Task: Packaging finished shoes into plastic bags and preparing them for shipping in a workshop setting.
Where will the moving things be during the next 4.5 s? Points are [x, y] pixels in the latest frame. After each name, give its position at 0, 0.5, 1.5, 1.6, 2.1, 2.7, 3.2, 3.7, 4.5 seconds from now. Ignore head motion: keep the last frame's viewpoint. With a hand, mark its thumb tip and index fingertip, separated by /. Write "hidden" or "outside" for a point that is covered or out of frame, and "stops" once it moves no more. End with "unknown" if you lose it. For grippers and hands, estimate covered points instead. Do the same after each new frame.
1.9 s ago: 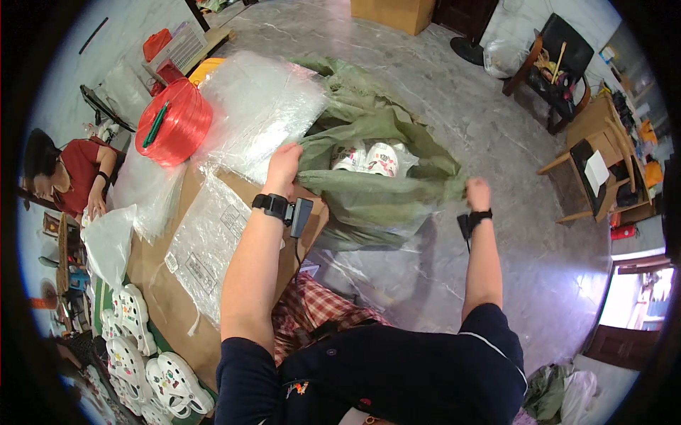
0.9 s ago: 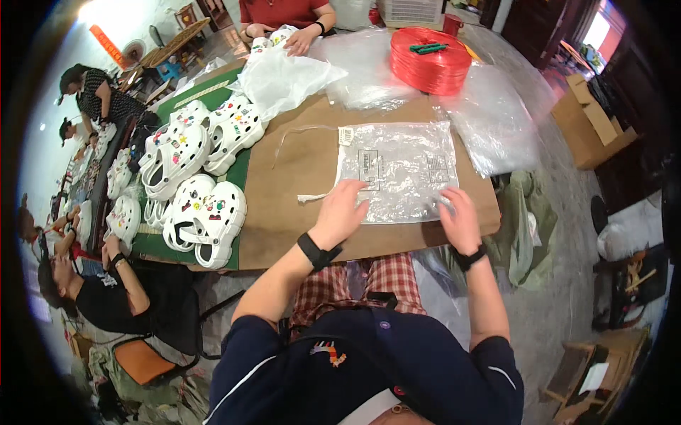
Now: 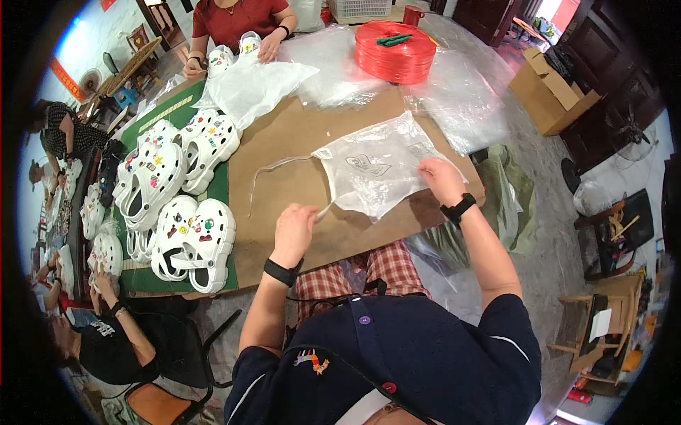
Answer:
clear drawstring bag: [378, 165] [375, 175] [459, 301] [446, 308] [424, 263] [437, 275] stops
left hand: [312, 216]/[313, 210] [333, 200]/[323, 189] [360, 187]/[363, 178] [354, 189]/[356, 179] [309, 199]/[307, 185] [340, 215]/[339, 201] [347, 213]/[345, 199] [361, 218]/[361, 204] [350, 222]/[352, 208]
right hand: [424, 172]/[422, 169] [429, 171]/[424, 166] [462, 309]/[464, 309] [453, 303]/[455, 305] [432, 277]/[443, 275] [447, 133]/[456, 113] [475, 133]/[468, 112] [478, 126]/[471, 120] [472, 130]/[466, 111]

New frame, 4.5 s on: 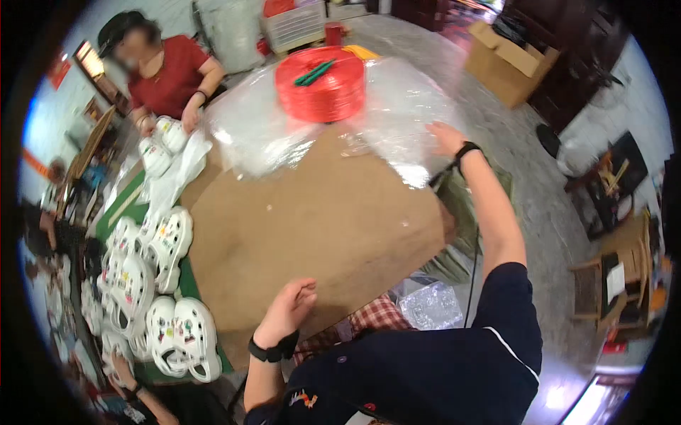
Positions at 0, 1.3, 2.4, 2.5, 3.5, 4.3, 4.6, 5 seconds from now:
large clear plastic bag: hidden [413, 115] [413, 117] [414, 116] [420, 114] [416, 124] [412, 139] [394, 189]
red twine roll: [320, 84] [320, 84] [320, 84] [320, 84] [334, 81] [330, 84] [331, 81] [325, 85]
left hand: [316, 300]/[315, 284] [364, 233]/[368, 227] [344, 238]/[349, 231] [345, 233]/[350, 227] [330, 109]/[334, 119] [327, 98]/[331, 119] [327, 97]/[335, 117] [315, 91]/[319, 103]
right hand: [437, 147]/[426, 127] [428, 129]/[428, 121] [421, 119]/[417, 121] [420, 119]/[417, 121] [427, 137]/[426, 136] [408, 171]/[409, 170] [408, 189]/[410, 188] [387, 256]/[392, 254]

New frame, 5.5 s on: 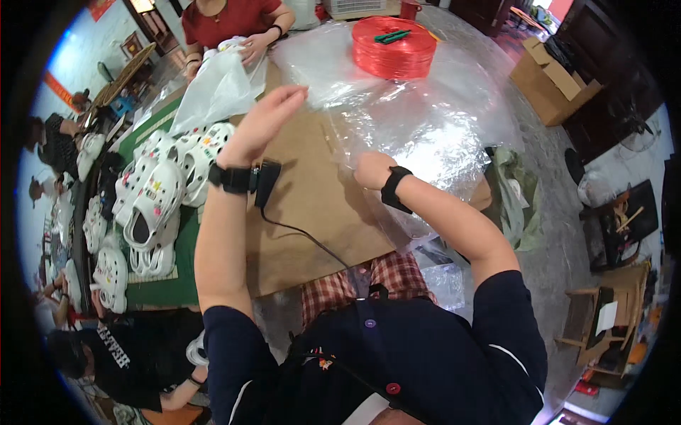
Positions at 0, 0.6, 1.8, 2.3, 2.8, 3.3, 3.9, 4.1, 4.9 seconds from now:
large clear plastic bag: [410, 149] [403, 164] [385, 171] [380, 182] [377, 184] [382, 175] [371, 175] [379, 177] [374, 172]
white clog with yellow star charm: [154, 204] [154, 204] [154, 204] [154, 204] [154, 204] [154, 204] [154, 204] [154, 204] [166, 195]
left hand: [300, 99]/[305, 95] [337, 204]/[329, 198] [301, 199]/[304, 203] [297, 204]/[297, 205] [295, 201]/[293, 197] [315, 201]/[308, 194] [333, 227]/[328, 202] [334, 229]/[326, 203] [143, 206]/[144, 193]
right hand: [350, 179]/[363, 174] [396, 224]/[399, 190] [389, 212]/[383, 203] [394, 245]/[386, 239] [391, 253]/[385, 240] [340, 218]/[348, 192] [344, 199]/[352, 200] [359, 191]/[365, 192] [363, 184]/[370, 185]

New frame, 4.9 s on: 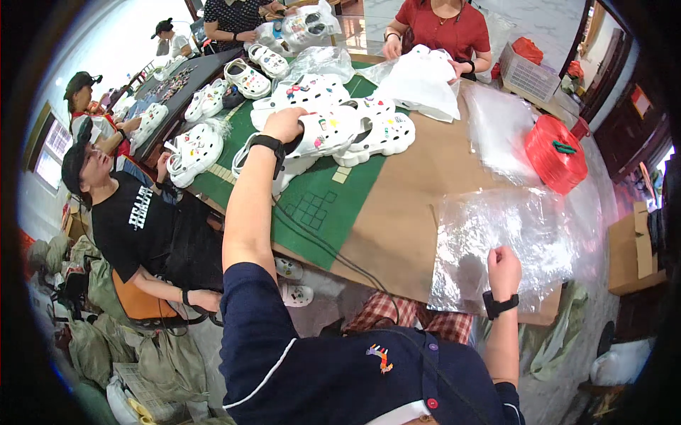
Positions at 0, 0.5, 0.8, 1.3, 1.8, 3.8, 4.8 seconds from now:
large clear plastic bag: [505, 246] [507, 250] [504, 250] [505, 250] [500, 251] [495, 238] [490, 287]
white clog with yellow star charm: [319, 133] [304, 135] [306, 127] [391, 229] [376, 210] [381, 213] [381, 213]
white clog with red and blue charms: [303, 113] [307, 100] [298, 97] [398, 184] [383, 172] [373, 174] [373, 174]
left hand: [295, 123]/[302, 114] [288, 109]/[276, 92] [290, 101]/[287, 87] [364, 192]/[376, 180] [351, 184]/[359, 163] [460, 244]/[467, 254] [461, 248]/[454, 231]
right hand: [493, 250]/[495, 255] [485, 262]/[487, 266] [486, 261]/[488, 265] [479, 259]/[481, 262] [501, 277]/[517, 268] [533, 271]/[531, 277] [513, 323]/[506, 316]

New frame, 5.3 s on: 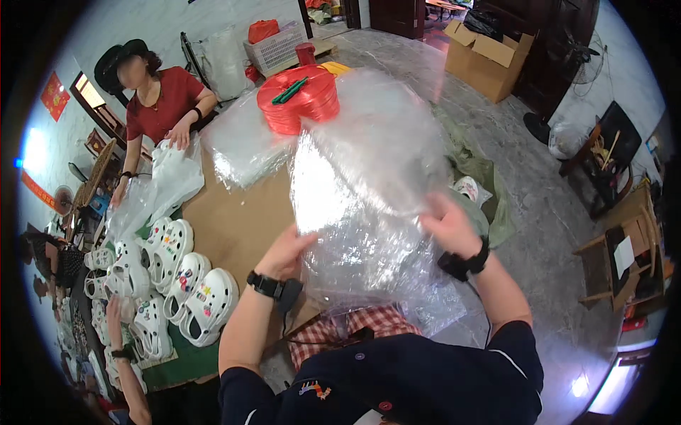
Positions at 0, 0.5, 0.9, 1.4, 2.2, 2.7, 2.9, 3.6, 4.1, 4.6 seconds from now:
large clear plastic bag: [367, 218] [394, 126] [390, 138] [398, 142] [383, 133] [378, 124] stops
frosted bag with shoe print and barcode: [130, 212] [130, 212] [130, 212] [130, 212] [130, 212] [130, 212] [220, 185] [291, 213] [291, 222] [304, 222]
left hand: [320, 233]/[325, 222] [345, 122]/[347, 127] [308, 124]/[317, 129] [310, 117]/[315, 120] [309, 117]/[315, 113] [320, 150]/[294, 130] [259, 205]/[233, 187] [318, 251]/[326, 230] [314, 268]/[300, 242] [329, 265]/[303, 238]
right hand: [424, 218]/[421, 197] [435, 118]/[433, 115] [430, 121]/[435, 120] [440, 114]/[443, 107] [412, 99]/[419, 88] [373, 148]/[367, 125] [359, 198]/[351, 178] [516, 277]/[519, 274] [482, 276]/[484, 273] [396, 246]/[395, 235]

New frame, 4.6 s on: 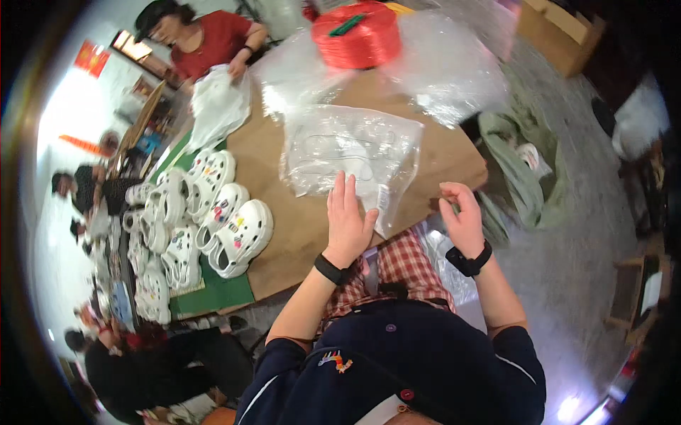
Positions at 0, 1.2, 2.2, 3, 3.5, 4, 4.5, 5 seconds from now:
white clog with yellow star charm: [242, 238] [242, 238] [256, 241] [238, 229] [256, 231] [266, 223] [257, 229] [254, 230]
frosted bag with shoe print and barcode: [351, 159] [367, 193] [386, 184] [370, 196] [369, 193] [366, 194] [350, 202] [367, 191]
left hand: [373, 209]/[347, 177] [309, 231]/[311, 226] [262, 246]/[258, 245] [232, 243]/[214, 228] [239, 246]/[224, 232] [273, 229]/[271, 221] [265, 240]/[265, 238] [331, 231]/[317, 219]
right hand: [448, 201]/[450, 188] [464, 170]/[464, 164] [475, 180]/[474, 178] [453, 210]/[449, 208] [464, 211]/[469, 201] [460, 195]/[469, 181] [429, 169]/[436, 150] [405, 139]/[412, 136]

